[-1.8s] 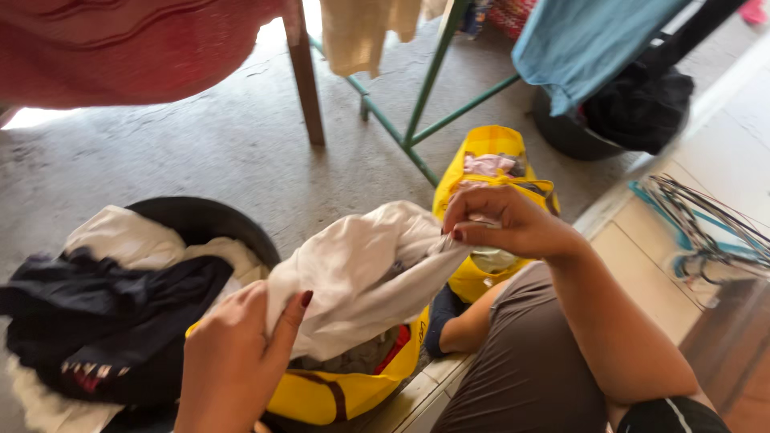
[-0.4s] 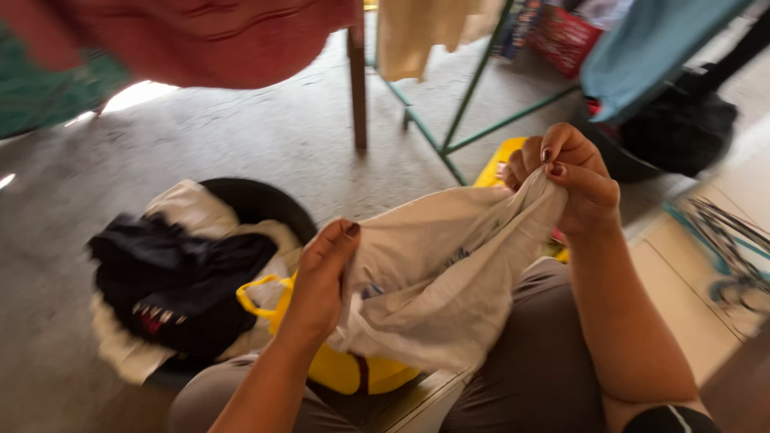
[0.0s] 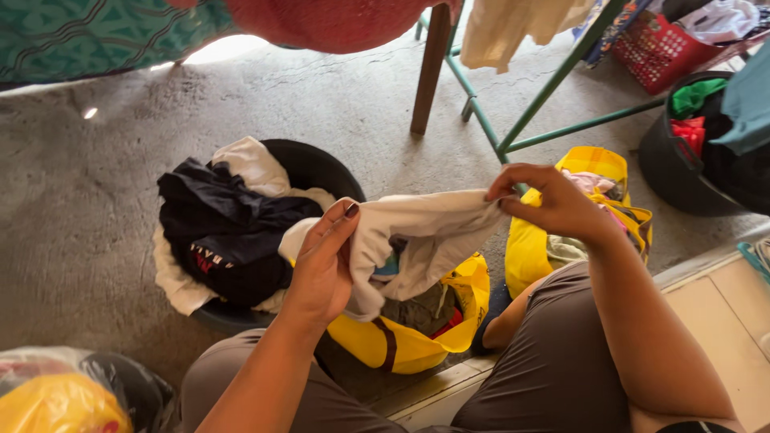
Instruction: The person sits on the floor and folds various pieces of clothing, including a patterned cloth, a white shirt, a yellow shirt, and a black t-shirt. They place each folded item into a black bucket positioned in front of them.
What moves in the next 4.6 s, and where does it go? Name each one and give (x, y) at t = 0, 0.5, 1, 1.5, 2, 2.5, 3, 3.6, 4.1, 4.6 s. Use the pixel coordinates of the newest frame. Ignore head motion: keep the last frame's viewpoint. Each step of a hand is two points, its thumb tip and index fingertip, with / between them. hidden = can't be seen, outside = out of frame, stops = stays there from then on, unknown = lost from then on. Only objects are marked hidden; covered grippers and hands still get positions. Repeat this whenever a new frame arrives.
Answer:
white t-shirt with colorful print: (415, 243) (388, 271) (402, 266) (442, 221) (393, 255) (396, 230) (419, 237) (408, 236) (404, 258) (425, 254)
left hand: (348, 214)/(357, 210) (346, 221)/(353, 207) (338, 197)/(309, 173) (390, 234)/(385, 221) (357, 211)/(371, 202) (354, 209)/(362, 211) (403, 239)/(387, 229) (354, 208)/(359, 211) (387, 225)/(382, 230) (423, 273)/(403, 252)
right hand: (502, 207)/(494, 200) (405, 273)/(395, 240) (444, 212)/(426, 220) (495, 173)/(469, 156) (436, 228)/(429, 219) (460, 175)/(444, 166) (463, 177)/(443, 165) (450, 205)/(448, 177) (429, 219)/(423, 206) (450, 204)/(444, 202)

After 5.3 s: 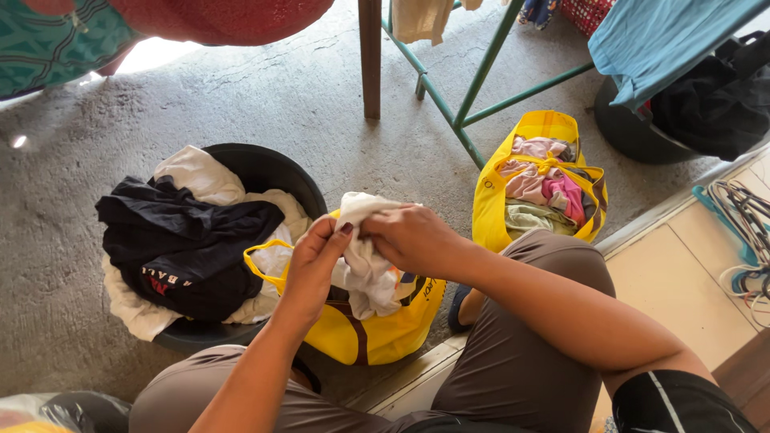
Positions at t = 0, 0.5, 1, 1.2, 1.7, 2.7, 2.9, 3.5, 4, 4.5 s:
left hand: (347, 232)/(355, 237) (335, 230)/(339, 237) (353, 238)/(350, 228) (356, 243)/(355, 232) (344, 233)/(353, 234) (356, 245)/(356, 252) (361, 250)/(358, 259) (363, 238)/(357, 255) (364, 244)/(363, 258) (367, 249)/(372, 251)
right hand: (370, 244)/(369, 237) (373, 245)/(374, 239) (378, 218)/(376, 210) (372, 235)/(360, 214) (374, 239)/(380, 215) (404, 252)/(416, 251) (415, 250)/(428, 250) (438, 252)/(443, 245) (423, 262)/(420, 245) (405, 261)/(409, 249)

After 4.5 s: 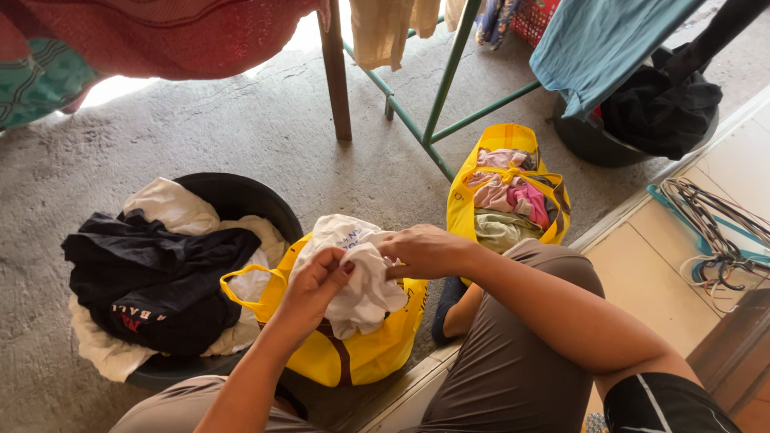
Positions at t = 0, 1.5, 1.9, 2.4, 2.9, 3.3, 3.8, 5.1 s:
white t-shirt with colorful print: (355, 274) (361, 273) (365, 272) (364, 271) (364, 271) (362, 269) (362, 262) (339, 245)
left hand: (348, 268)/(354, 270) (363, 307)/(349, 310) (357, 298)/(354, 298) (359, 296)/(348, 301) (350, 286)/(343, 289) (351, 281)/(343, 285) (329, 251)/(329, 234) (283, 236)/(300, 225)
right hand: (388, 276)/(391, 263) (415, 266)/(410, 259) (420, 266)/(413, 259) (422, 267)/(415, 261) (421, 266)/(416, 259) (422, 263)/(418, 256) (403, 214)/(391, 215) (378, 231)/(367, 205)

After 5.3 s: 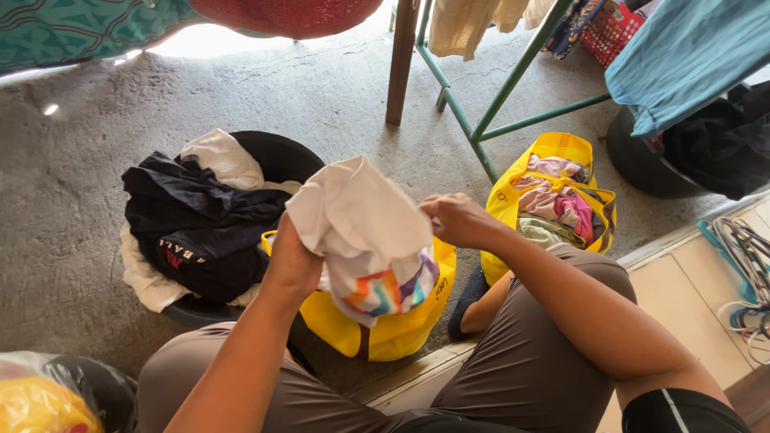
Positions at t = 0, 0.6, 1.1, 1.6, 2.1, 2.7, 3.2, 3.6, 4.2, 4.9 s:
white t-shirt with colorful print: (365, 237) (364, 236) (386, 263) (407, 275) (267, 251) (357, 221) (334, 239) (331, 231) (324, 231) (381, 241)
left hand: (307, 202)/(334, 190) (309, 196)/(301, 181) (373, 258)/(367, 236) (352, 232)/(359, 225) (161, 198)/(166, 178) (326, 201)/(330, 201) (305, 200)/(306, 184) (296, 199)/(303, 177) (248, 187)/(245, 172) (357, 242)/(342, 213)
right hand: (424, 225)/(413, 217) (420, 205)/(424, 206) (441, 218)/(436, 214) (505, 158)/(509, 126) (411, 267)/(416, 263) (407, 182)/(397, 175) (377, 286)/(351, 268) (369, 260)/(353, 217) (393, 236)/(383, 230) (419, 229)/(390, 190)

